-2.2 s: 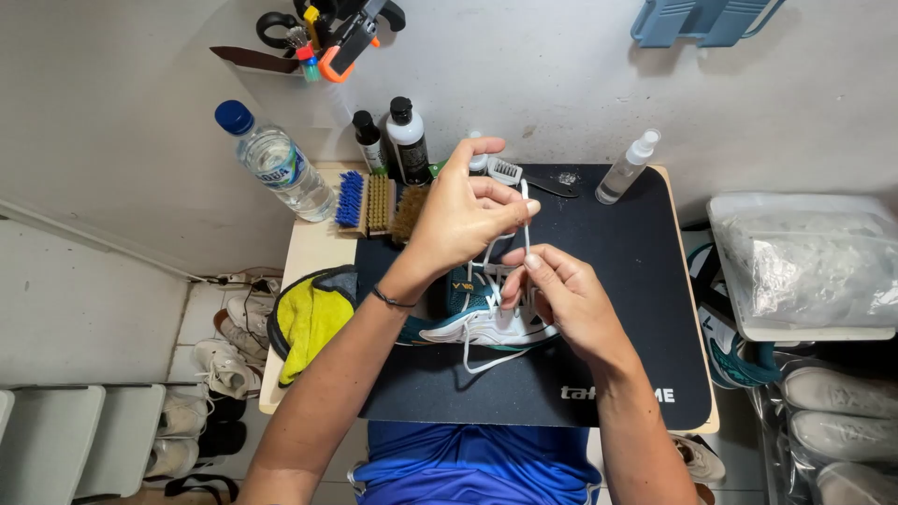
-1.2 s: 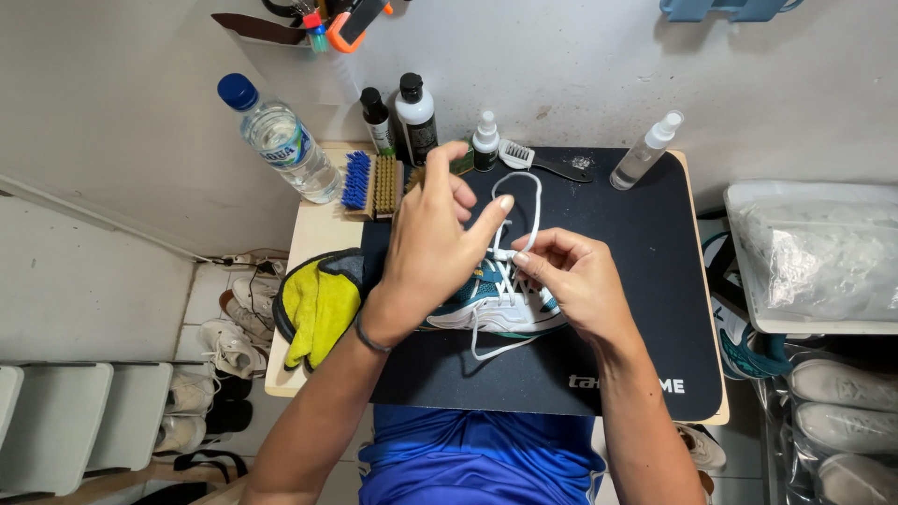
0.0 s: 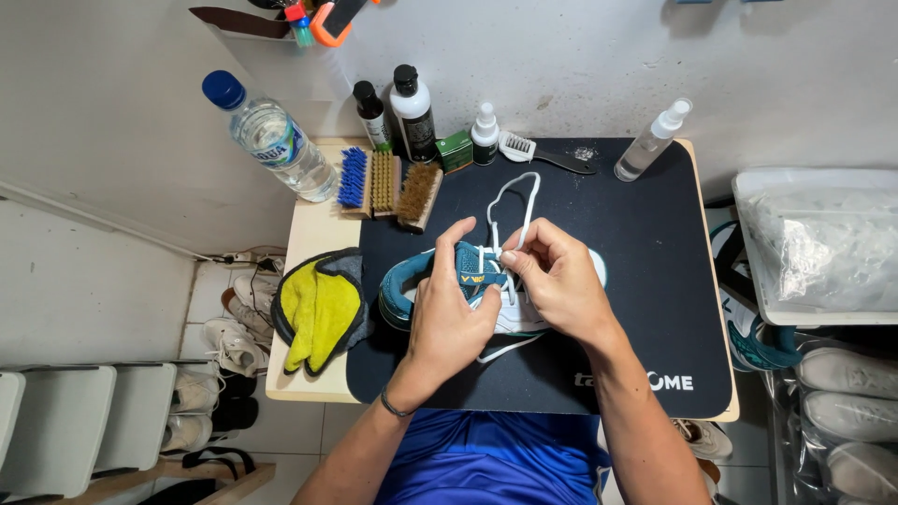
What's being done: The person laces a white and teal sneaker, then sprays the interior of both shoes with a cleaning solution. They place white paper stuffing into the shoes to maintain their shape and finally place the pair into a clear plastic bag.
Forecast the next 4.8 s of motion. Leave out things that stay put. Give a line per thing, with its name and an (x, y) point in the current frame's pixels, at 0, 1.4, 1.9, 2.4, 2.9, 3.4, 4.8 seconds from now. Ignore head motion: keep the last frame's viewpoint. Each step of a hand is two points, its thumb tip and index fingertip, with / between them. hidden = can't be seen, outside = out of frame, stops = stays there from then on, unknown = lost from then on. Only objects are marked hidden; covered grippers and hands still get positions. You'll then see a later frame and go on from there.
white shoelace: (504, 257) (501, 261) (501, 269) (505, 276) (497, 280) stops
left hand: (496, 291)/(471, 214) (487, 291)/(470, 230) (477, 284)/(464, 228) (473, 282)/(461, 228) (477, 281)/(459, 229) (475, 282)/(459, 227) (474, 289)/(459, 230)
right hand: (499, 249)/(500, 246) (500, 258)/(509, 267) (505, 286)/(510, 290) (504, 300)/(505, 306) (498, 288)/(503, 292) stops

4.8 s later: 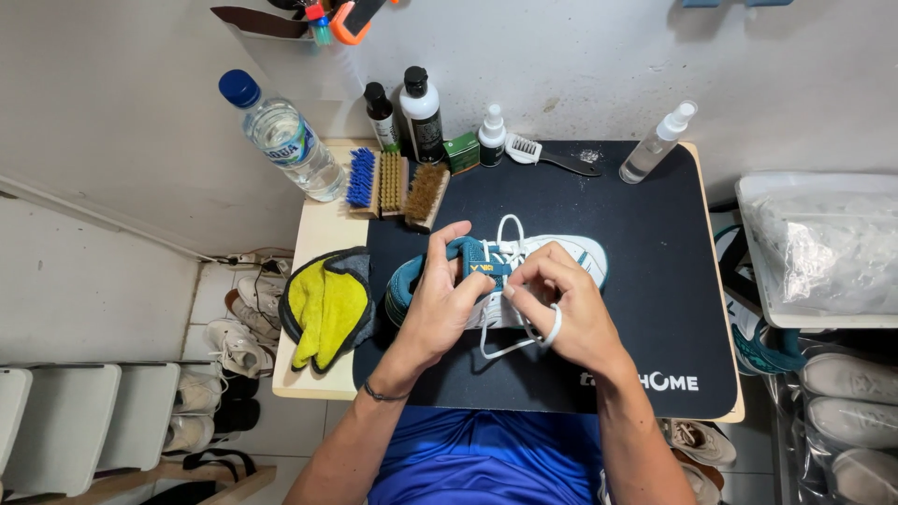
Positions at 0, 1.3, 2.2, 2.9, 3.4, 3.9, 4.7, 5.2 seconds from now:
white shoelace: (511, 281) (518, 283) (539, 277) (523, 258) (526, 258) (523, 265) (512, 269) (512, 268)
left hand: (484, 285)/(468, 228) (482, 285)/(459, 224) (531, 234)/(536, 210) (528, 178)/(523, 149) (526, 169)/(523, 142) (536, 183)/(523, 153) (484, 302)/(473, 257) (494, 311)/(499, 282)
right hand: (509, 291)/(510, 289) (516, 286)/(515, 287) (537, 248)/(557, 236) (515, 287)/(522, 275) (533, 277)/(502, 297) (537, 265)/(507, 276) (504, 274)/(507, 246) (501, 265)/(503, 252)

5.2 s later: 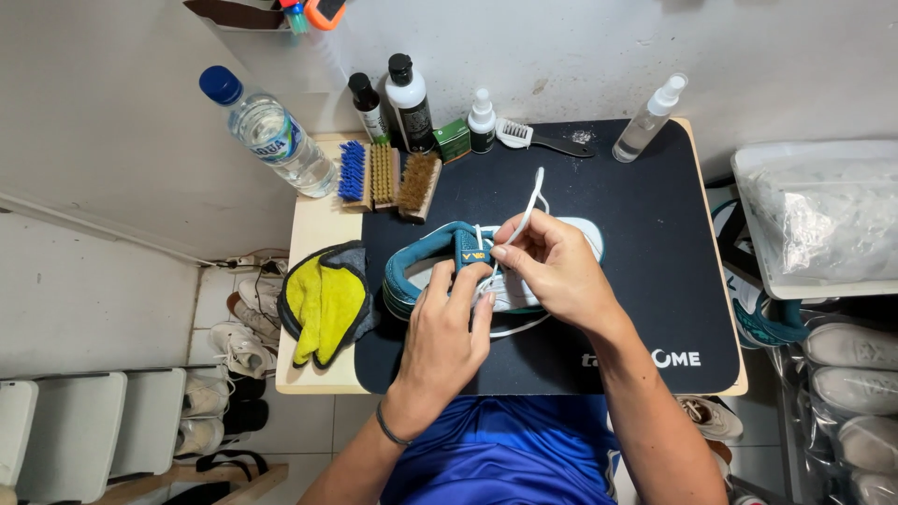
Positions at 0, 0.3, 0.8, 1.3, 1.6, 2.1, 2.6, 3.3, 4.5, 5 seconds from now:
white shoelace: (505, 252) (507, 259) (502, 252) (502, 254) (501, 252) (495, 253) (499, 254) (497, 253) (508, 271) (506, 280)
left hand: (489, 296)/(492, 267) (486, 295)/(489, 276) (490, 296)/(489, 281) (489, 295)/(487, 281) (489, 293)/(488, 284) (488, 292)/(487, 289) (487, 294)/(488, 290) (489, 297)/(490, 272) stops
right hand: (494, 250)/(496, 237) (494, 269)/(492, 254) (490, 260)/(488, 249) (487, 272)/(490, 269) (482, 266)/(484, 266) (484, 266)/(489, 273) (485, 281)/(497, 281) (502, 257)/(508, 237) (502, 356)/(520, 354) (503, 354)/(523, 357)

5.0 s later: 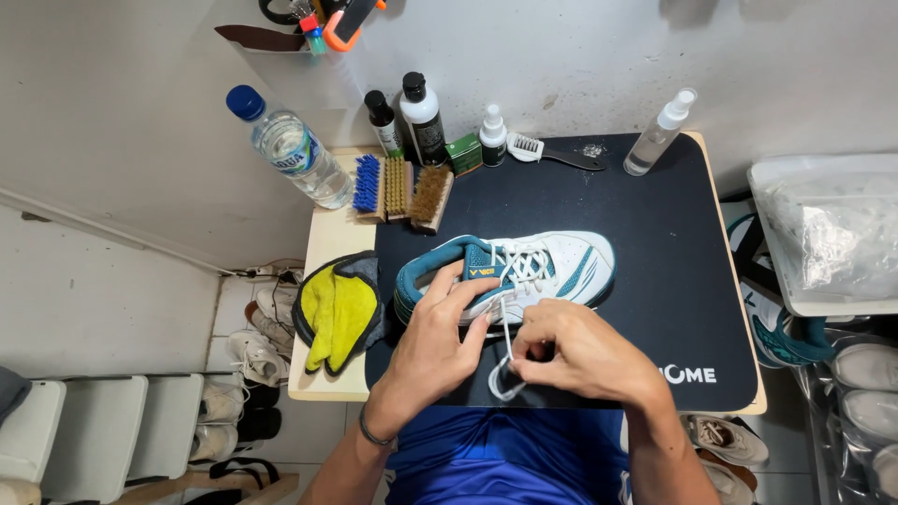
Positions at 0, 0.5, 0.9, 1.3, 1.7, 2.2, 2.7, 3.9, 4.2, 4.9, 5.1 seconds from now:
left hand: (483, 316)/(500, 279) (481, 315)/(499, 273) (483, 316)/(500, 273) (485, 321)/(504, 284) (489, 302)/(495, 274) (483, 295)/(495, 280) (486, 298)/(495, 274) (502, 298)/(506, 280) (502, 297)/(507, 281) (485, 286)/(489, 283) (484, 286)/(486, 282)
right hand: (510, 363)/(530, 366) (502, 352)/(513, 359) (509, 347)/(529, 350) (501, 309)/(509, 316) (512, 315)/(519, 332) (507, 282)/(516, 282) (516, 282)/(517, 285) (516, 286)/(512, 284) (517, 284)/(520, 293) (530, 283)/(511, 279) (517, 296)/(514, 295)

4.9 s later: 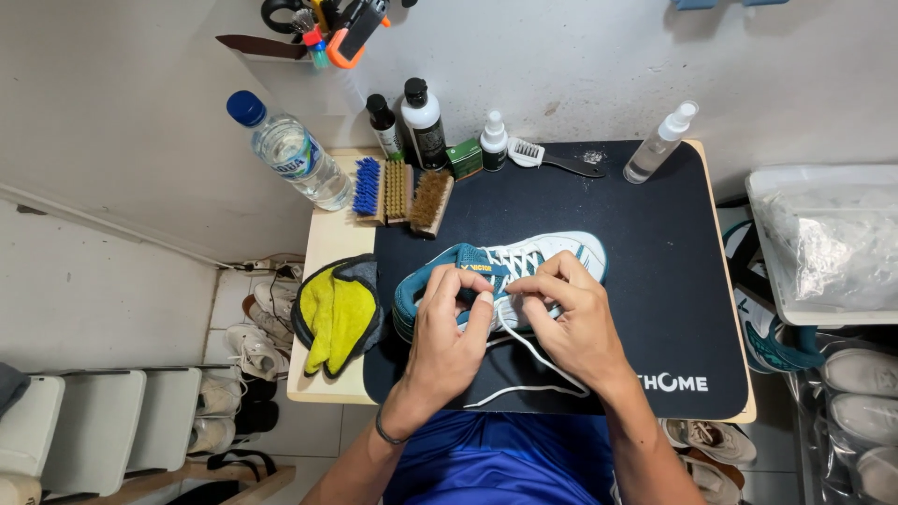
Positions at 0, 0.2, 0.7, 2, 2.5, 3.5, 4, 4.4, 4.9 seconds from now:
white shoelace: (508, 297) (509, 298) (511, 300) (498, 264) (498, 266) (524, 280) (526, 287) (511, 286) (506, 284)
left hand: (484, 296)/(488, 293) (483, 296)/(486, 291) (484, 298)/(485, 295) (482, 239)/(481, 242) (489, 237)/(491, 243) (518, 271)/(515, 295) (458, 271)/(466, 248) (457, 271)/(466, 253) (462, 272)/(470, 260)
right hand: (529, 293)/(510, 289) (516, 305)/(513, 304) (531, 313)/(522, 307) (490, 171)/(502, 153) (487, 270)/(488, 267) (528, 235)/(504, 232) (554, 227)/(526, 219) (523, 311)/(511, 322) (510, 308)/(511, 326)

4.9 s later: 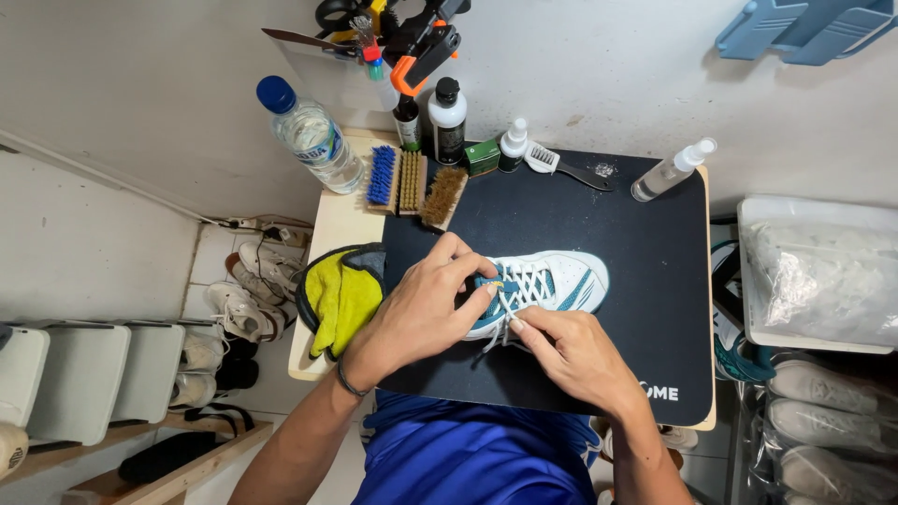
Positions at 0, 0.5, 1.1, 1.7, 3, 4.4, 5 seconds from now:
white shoelace: (519, 299) (518, 289) (515, 284) (530, 284) (493, 302) (503, 269) (496, 268)
left hand: (485, 290)/(491, 277) (497, 269)/(504, 270) (499, 272)/(496, 271) (495, 241)/(512, 191) (476, 248)/(475, 258) (487, 201)/(493, 201) (479, 188)/(474, 205)
right hand: (521, 322)/(519, 338) (510, 302)/(522, 325) (511, 289)/(515, 293) (609, 183)/(593, 176) (485, 269)/(497, 286) (511, 191)/(500, 199) (483, 253)/(485, 257)

